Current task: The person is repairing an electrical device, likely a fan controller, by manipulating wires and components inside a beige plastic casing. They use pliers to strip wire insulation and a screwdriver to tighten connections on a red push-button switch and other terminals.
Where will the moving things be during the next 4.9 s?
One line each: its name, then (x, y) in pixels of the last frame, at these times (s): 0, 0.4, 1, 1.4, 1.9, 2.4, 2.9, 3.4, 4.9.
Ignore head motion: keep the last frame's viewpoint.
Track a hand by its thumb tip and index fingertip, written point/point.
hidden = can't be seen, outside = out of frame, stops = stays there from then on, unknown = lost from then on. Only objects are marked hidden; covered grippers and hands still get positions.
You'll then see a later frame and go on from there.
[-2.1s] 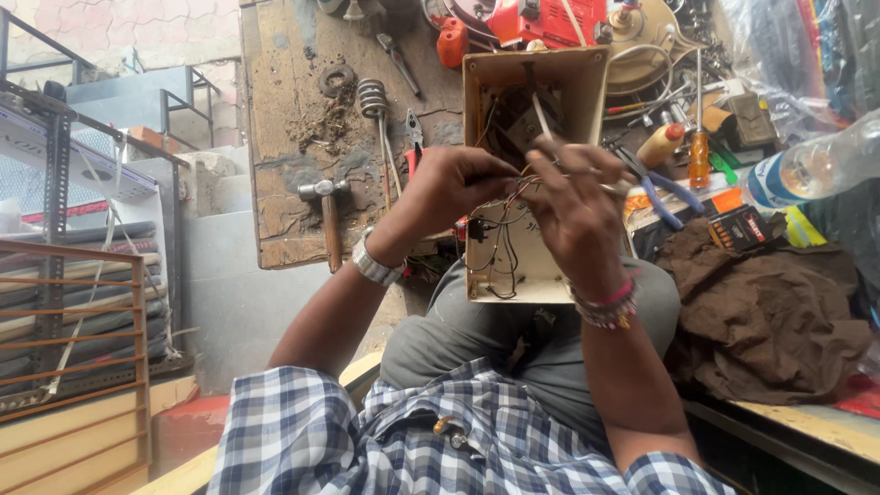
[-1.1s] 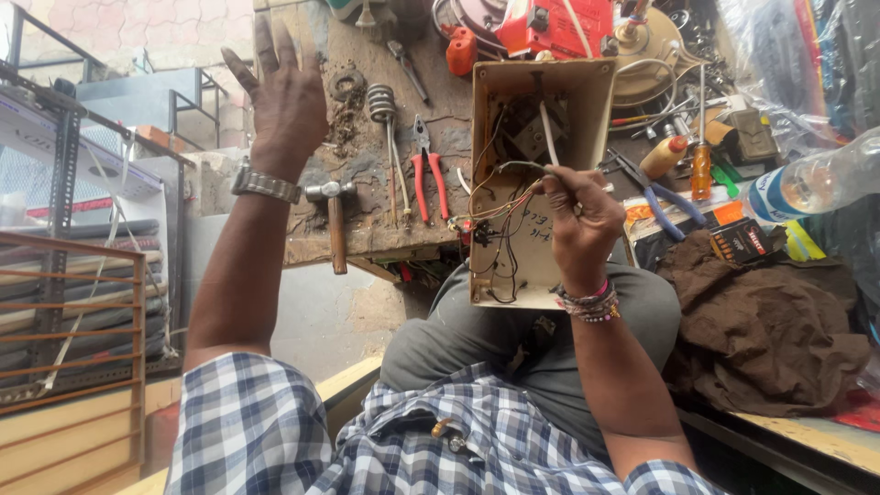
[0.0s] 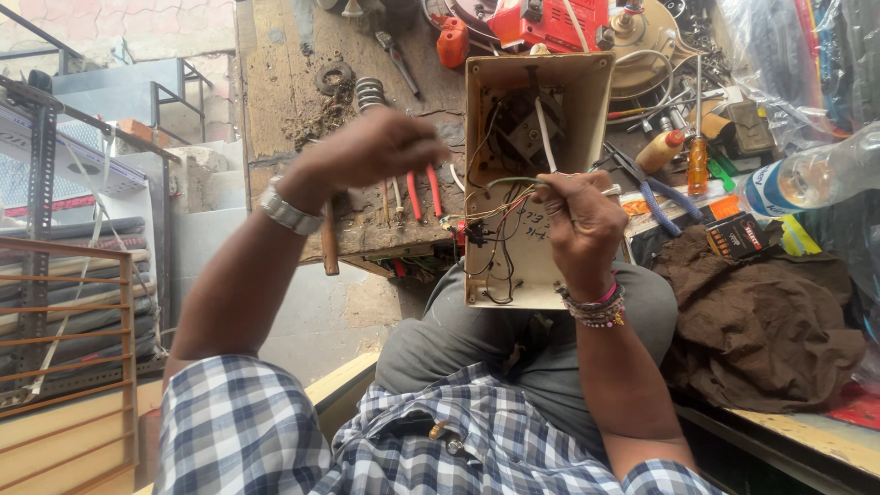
ball-peen hammer with wooden handle: (329, 245) (329, 245) (329, 245) (329, 245) (324, 198) (315, 195) (215, 175) (303, 199) (331, 212)
bunch of thin coloured wires: (516, 195) (519, 192) (527, 191) (526, 190) (514, 196) (511, 193) (510, 195) (506, 197) (546, 192)
left hand: (440, 155)/(420, 170) (424, 126)/(436, 135) (512, 200)/(521, 198) (523, 187)/(519, 182) (343, 212)/(317, 209) (326, 217)/(318, 212) (240, 192)/(216, 180) (364, 188)/(346, 173) (477, 224)/(469, 203)
right hand: (539, 185)/(540, 174) (539, 182)/(543, 168) (530, 193)/(535, 182) (525, 195)/(529, 184) (527, 190)/(538, 179) (527, 187)/(536, 175) (530, 187)/(536, 177) (524, 192)/(531, 180) (768, 191)/(812, 182)

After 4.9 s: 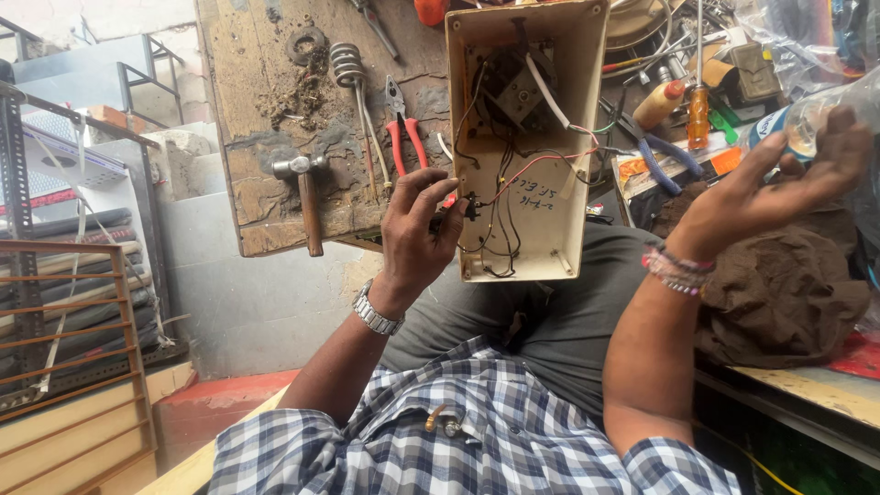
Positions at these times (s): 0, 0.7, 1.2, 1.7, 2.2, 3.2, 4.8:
bunch of thin coloured wires: (536, 162) (551, 165) (598, 158) (634, 176) (584, 149) (561, 147) (479, 86)
left hand: (464, 203)/(454, 181) (511, 200)/(511, 189) (557, 171)/(561, 165) (613, 194)/(625, 175) (592, 130)/(592, 111) (596, 186)/(607, 107) outside/(425, 3)
right hand: (780, 141)/(829, 127) (590, 166)/(607, 162) (644, 160)/(650, 158) (670, 168)/(681, 160) (642, 185)/(638, 184) (778, 152)/(777, 138) unknown

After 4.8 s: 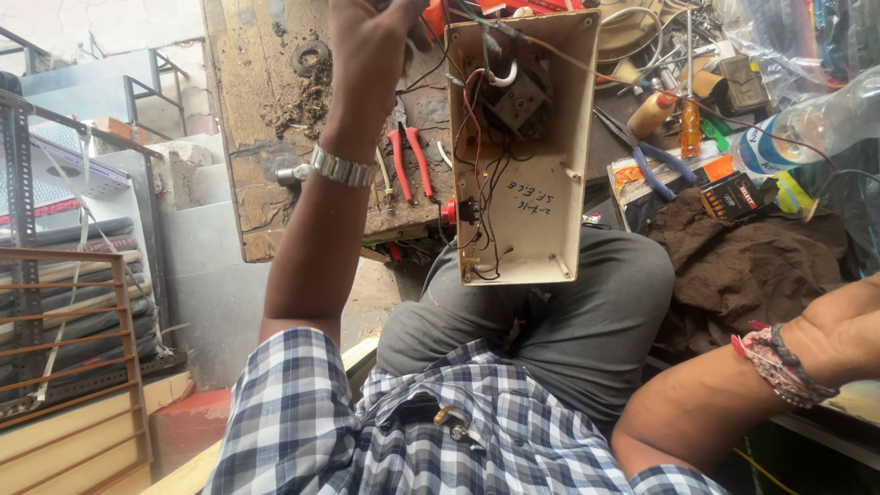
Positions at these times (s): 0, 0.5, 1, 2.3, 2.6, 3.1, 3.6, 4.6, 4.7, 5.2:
bunch of thin coloured wires: (474, 85) (471, 102) (469, 143) (499, 166) (488, 159) (466, 156) (483, 167) (536, 171) (537, 175) (542, 165)
left hand: outside/(424, 8) (471, 6)/(461, 10) (394, 82)/(392, 59) (488, 171)/(488, 158) (464, 164)/(464, 152) (434, 198)/(438, 182) (461, 242)/(477, 198) (480, 213)/(475, 201) (477, 195)/(467, 171) (520, 186)/(520, 136)

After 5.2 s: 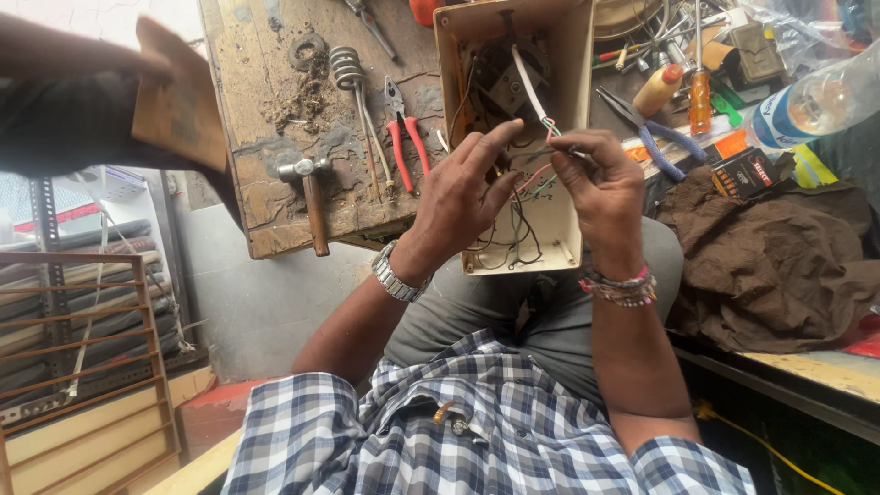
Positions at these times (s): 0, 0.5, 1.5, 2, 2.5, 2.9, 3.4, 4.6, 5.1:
bunch of thin coloured wires: (536, 158) (517, 135) (525, 163) (534, 171) (517, 184) (516, 190) (517, 190) (505, 200) (500, 193)
left hand: (517, 179)/(515, 126) (432, 123)/(432, 113) (498, 169)/(496, 154) (525, 280)/(520, 281) (512, 299)/(502, 293) (448, 222)/(436, 220) (444, 235)/(441, 225) (464, 203)/(478, 209) (407, 186)/(412, 183)
right hand: (553, 154)/(557, 139) (602, 109)/(609, 89) (549, 168)/(558, 151) (616, 145)/(627, 133) (512, 216)/(532, 197) (551, 205)/(557, 199) (482, 251)/(484, 235) (492, 236)/(494, 222) (569, 211)/(575, 203)

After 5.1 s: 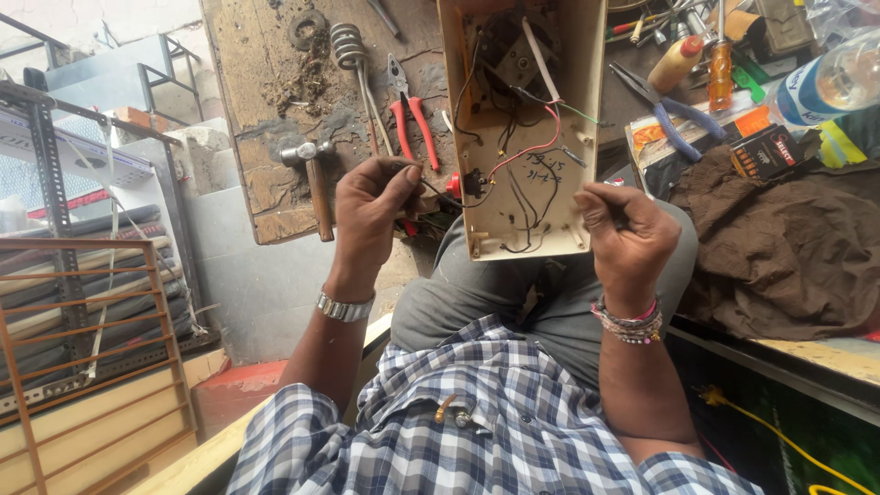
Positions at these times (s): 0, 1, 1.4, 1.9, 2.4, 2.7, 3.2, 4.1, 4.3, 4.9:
bunch of thin coloured wires: (509, 179) (516, 193) (508, 185) (510, 191) (508, 191) (508, 190) (513, 187) (512, 183) (515, 183) (516, 159)
left hand: (411, 172)/(416, 170) (472, 242)/(470, 230) (480, 265)/(484, 250) (488, 274)/(492, 259) (491, 272)/(494, 256) (489, 272)/(491, 257) (475, 274)/(478, 260) (479, 232)/(479, 234) (472, 226)/(469, 237) (462, 204)/(455, 172)
right hand: (581, 197)/(587, 189) (512, 228)/(518, 223) (500, 201)/(503, 207) (521, 198)/(512, 206) (524, 195)/(514, 210) (521, 198)/(511, 208) (560, 199)/(575, 167) (491, 239)/(492, 224) (497, 225)/(497, 212) (503, 184)/(505, 174)

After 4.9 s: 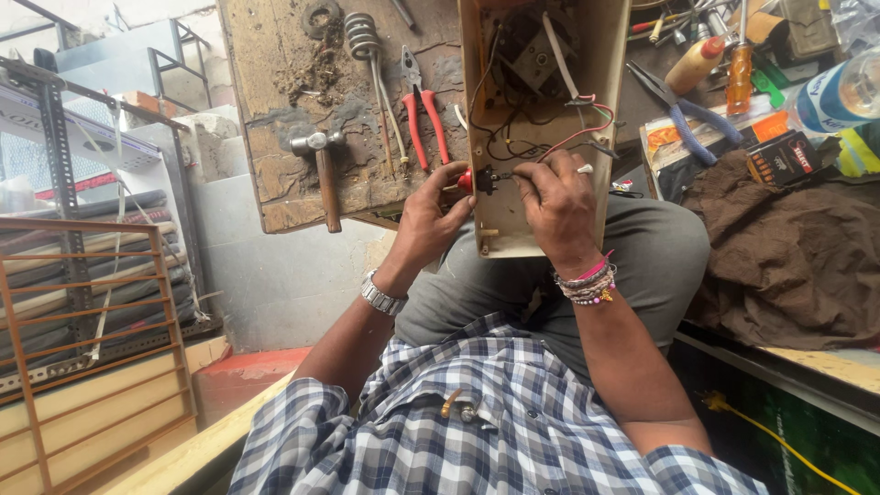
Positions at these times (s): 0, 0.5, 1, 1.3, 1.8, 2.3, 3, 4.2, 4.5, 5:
bunch of thin coloured wires: (529, 154) (529, 152) (530, 151) (530, 151) (532, 151) (538, 163) (538, 154) (548, 165) (547, 170) (540, 181)
left hand: (471, 199)/(466, 166) (472, 197)/(466, 164) (471, 197)/(470, 161) (472, 199)/(469, 155) (472, 201)/(474, 158) (501, 154)/(511, 149) (535, 117)/(544, 103) (514, 194)/(519, 165) (536, 224)/(537, 196) (493, 242)/(495, 228)
right hand: (514, 179)/(518, 169) (506, 182)/(509, 171) (508, 180)/(513, 169) (504, 179)/(508, 166) (505, 186)/(507, 169) (557, 180)/(563, 165) (550, 179)/(555, 147) (570, 175)/(566, 170) (578, 182)/(574, 178) (512, 248)/(507, 222)

